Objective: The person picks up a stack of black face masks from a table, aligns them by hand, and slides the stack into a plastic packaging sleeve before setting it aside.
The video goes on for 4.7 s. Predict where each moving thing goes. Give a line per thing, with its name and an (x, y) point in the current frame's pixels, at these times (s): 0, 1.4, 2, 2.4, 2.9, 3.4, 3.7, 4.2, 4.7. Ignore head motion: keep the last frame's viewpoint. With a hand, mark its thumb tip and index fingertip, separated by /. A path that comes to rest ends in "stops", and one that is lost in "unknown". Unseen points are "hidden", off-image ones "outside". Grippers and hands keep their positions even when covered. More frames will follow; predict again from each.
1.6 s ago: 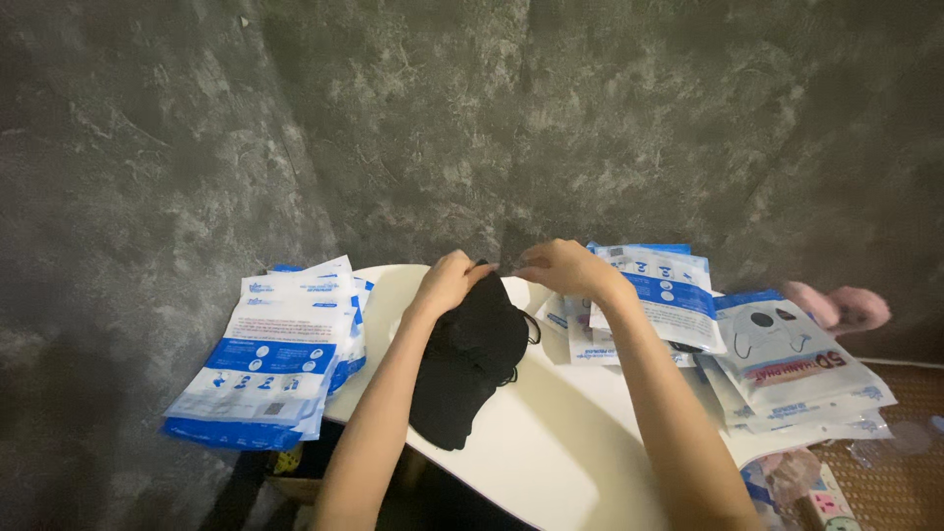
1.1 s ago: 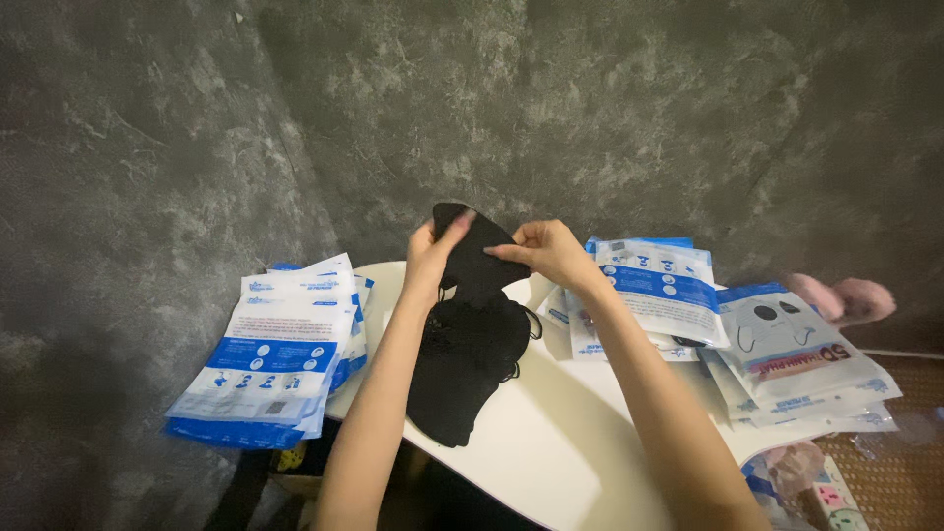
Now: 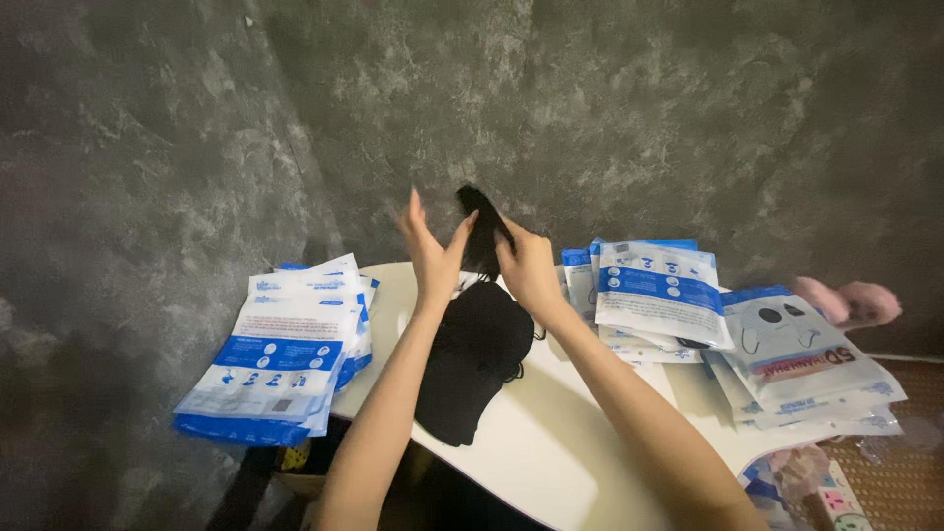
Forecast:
stack of black face masks: (481, 229) (450, 209) (469, 219) (486, 232) (469, 223) (452, 215) (456, 208) (476, 228) (489, 241)
left hand: (470, 216)/(412, 187) (435, 196)/(430, 200) (452, 208)/(458, 204) (460, 232)/(463, 233) (438, 213)/(435, 232) (419, 205)/(415, 224) (449, 208)/(450, 190) (466, 211)/(475, 192) (500, 232)/(503, 222)
right hand: (496, 232)/(489, 214) (510, 281)/(516, 269) (539, 216)/(547, 208) (508, 239)/(515, 229) (525, 196)/(543, 180) (464, 320)/(506, 309) (491, 299)/(506, 282) (494, 257)/(500, 245) (505, 239)/(519, 222)

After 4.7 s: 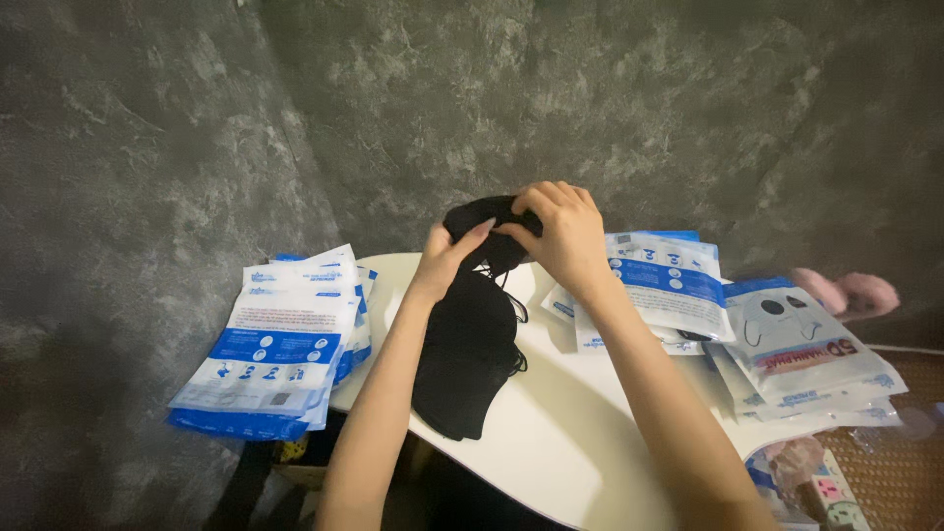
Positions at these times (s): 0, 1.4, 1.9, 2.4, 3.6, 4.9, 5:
stack of black face masks: (488, 232) (466, 220) (451, 213) (435, 205) (468, 219) (477, 224) (477, 225)
left hand: (499, 223)/(502, 213) (449, 207)/(433, 220) (431, 190)/(409, 214) (406, 191)/(404, 204) (447, 194)/(446, 201) (442, 197)/(479, 197) (441, 197)/(480, 198)
right hand: (504, 230)/(519, 213) (501, 239)/(512, 227) (518, 210)/(538, 186) (472, 321)/(518, 285) (524, 234)/(520, 221) (508, 215)/(487, 211) (517, 217)/(486, 212)

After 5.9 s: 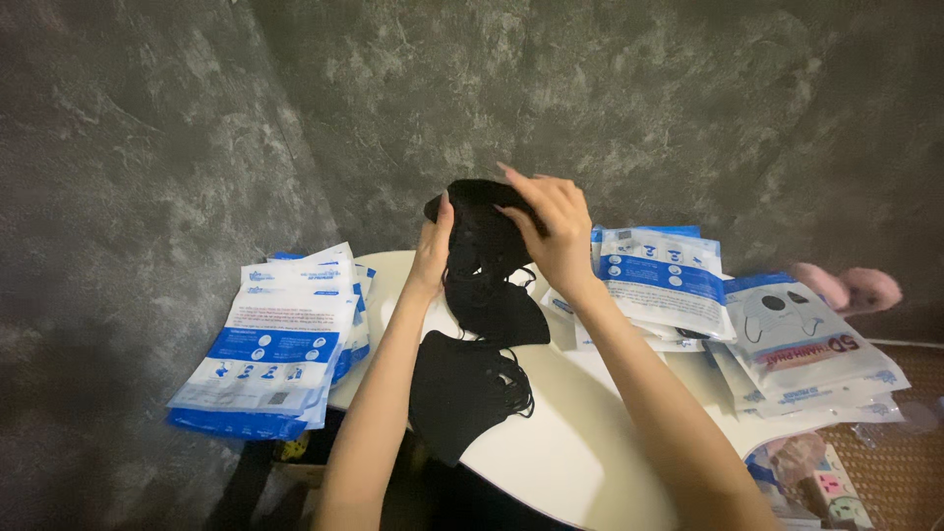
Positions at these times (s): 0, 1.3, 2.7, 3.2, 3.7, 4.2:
stack of black face masks: (481, 224) (433, 201) (446, 199) (479, 237) (474, 247) (468, 250)
left hand: (444, 203)/(451, 183) (398, 181)/(400, 202) (426, 194)/(426, 192) (459, 218)/(476, 208) (465, 210)/(483, 200) (464, 213)/(486, 200)
right hand: (507, 206)/(508, 172) (477, 298)/(501, 268) (521, 202)/(525, 216) (470, 266)/(496, 172) (453, 256)/(460, 208) (436, 273)/(459, 186)

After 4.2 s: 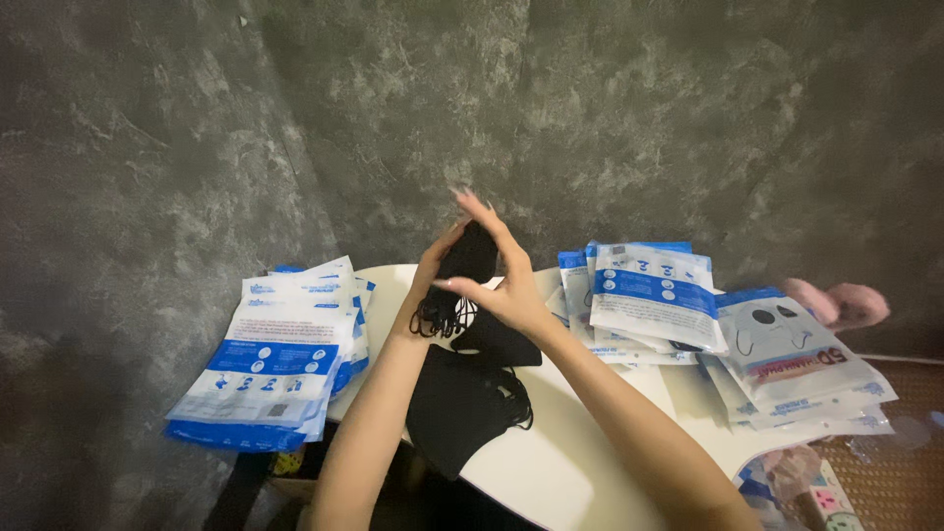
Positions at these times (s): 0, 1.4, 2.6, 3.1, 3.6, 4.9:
stack of black face masks: (468, 263) (473, 264) (487, 238) (504, 244) (496, 246) (501, 236)
blue and white plastic sleeve: (267, 358) (267, 358) (267, 358) (267, 358) (267, 356) (478, 206)
left hand: (464, 228)/(485, 216) (467, 217)/(479, 212) (481, 221)/(474, 218) (394, 296)/(345, 254) (362, 317)/(294, 300) (444, 226)/(448, 228)
right hand: (437, 284)/(460, 201) (485, 228)/(478, 223) (492, 220)/(494, 215) (518, 231)/(524, 227) (505, 222)/(508, 224) (514, 217)/(511, 203)

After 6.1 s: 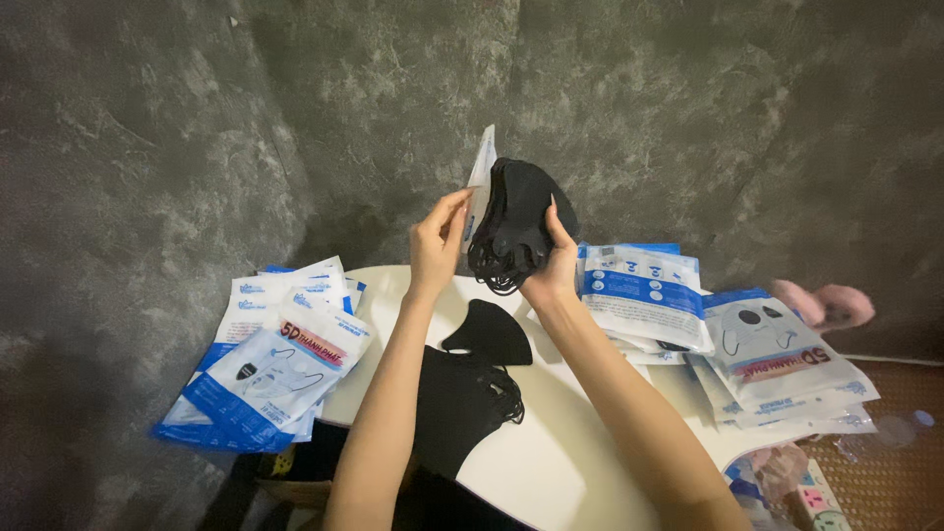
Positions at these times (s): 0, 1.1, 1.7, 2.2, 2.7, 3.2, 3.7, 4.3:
stack of black face masks: (518, 217) (513, 222) (497, 228) (491, 229) (519, 222) (521, 227) (538, 218) (533, 223)
blue and white plastic sleeve: (481, 189) (468, 188) (445, 175) (428, 177) (447, 185) (458, 180) (475, 178) (471, 167)
left hand: (463, 204)/(473, 187) (451, 213)/(452, 207) (451, 211)/(451, 208) (451, 232)/(434, 178) (468, 235)/(484, 186) (477, 229)/(502, 194) (495, 228)/(495, 187) (488, 212)/(486, 195)
right hand: (547, 204)/(540, 189) (541, 205)/(537, 190) (524, 209)/(516, 194) (509, 218)/(513, 209) (523, 203)/(526, 190) (513, 207)/(518, 198) (532, 208)/(535, 199) (540, 193)/(542, 178)

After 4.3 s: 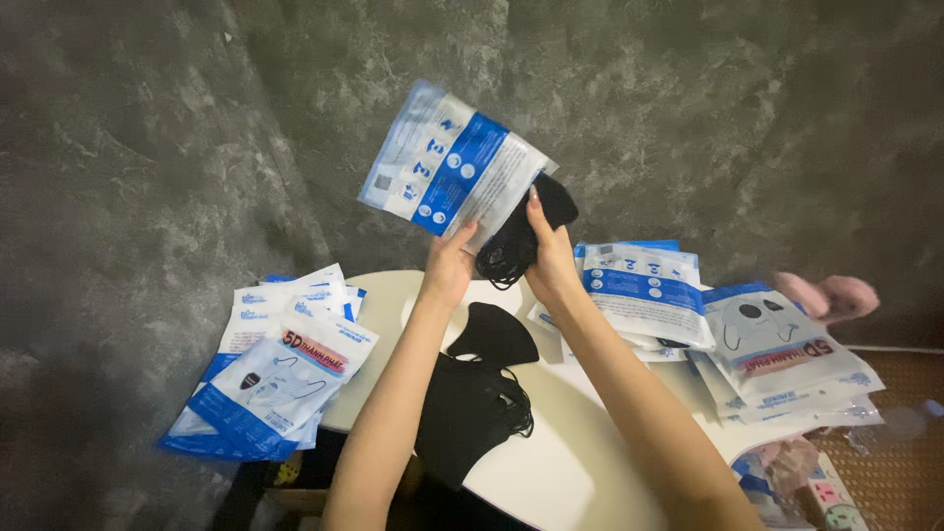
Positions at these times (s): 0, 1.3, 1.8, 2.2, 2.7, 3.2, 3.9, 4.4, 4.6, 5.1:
blue and white plastic sleeve: (457, 171) (468, 179) (498, 186) (490, 185) (484, 184) (507, 187) (642, 294) (652, 297) stops
pile of black face masks: (465, 417) (465, 417) (465, 417) (465, 417) (465, 417) (465, 417) (465, 417) (465, 417) (461, 411) (464, 379)
single black face mask: (497, 336) (497, 336) (497, 336) (497, 336) (497, 336) (497, 336) (497, 336) (497, 336) (497, 336) (503, 309)
left hand: (478, 215)/(475, 198) (504, 223)/(487, 205) (523, 246)/(508, 218) (508, 240)/(498, 216) (494, 221)/(482, 207) (505, 230)/(501, 215) (473, 214)/(506, 231) (496, 258)/(490, 274) (492, 250)/(489, 266) (459, 461)/(431, 473)
right hand: (528, 194)/(531, 179) (491, 216)/(496, 211) (503, 241)/(507, 238) (481, 237)/(481, 217) (495, 232)/(498, 219) (486, 191)/(511, 189) (618, 354)/(627, 278) (496, 482)/(462, 398) (481, 498)/(450, 392) (481, 434)/(460, 366)

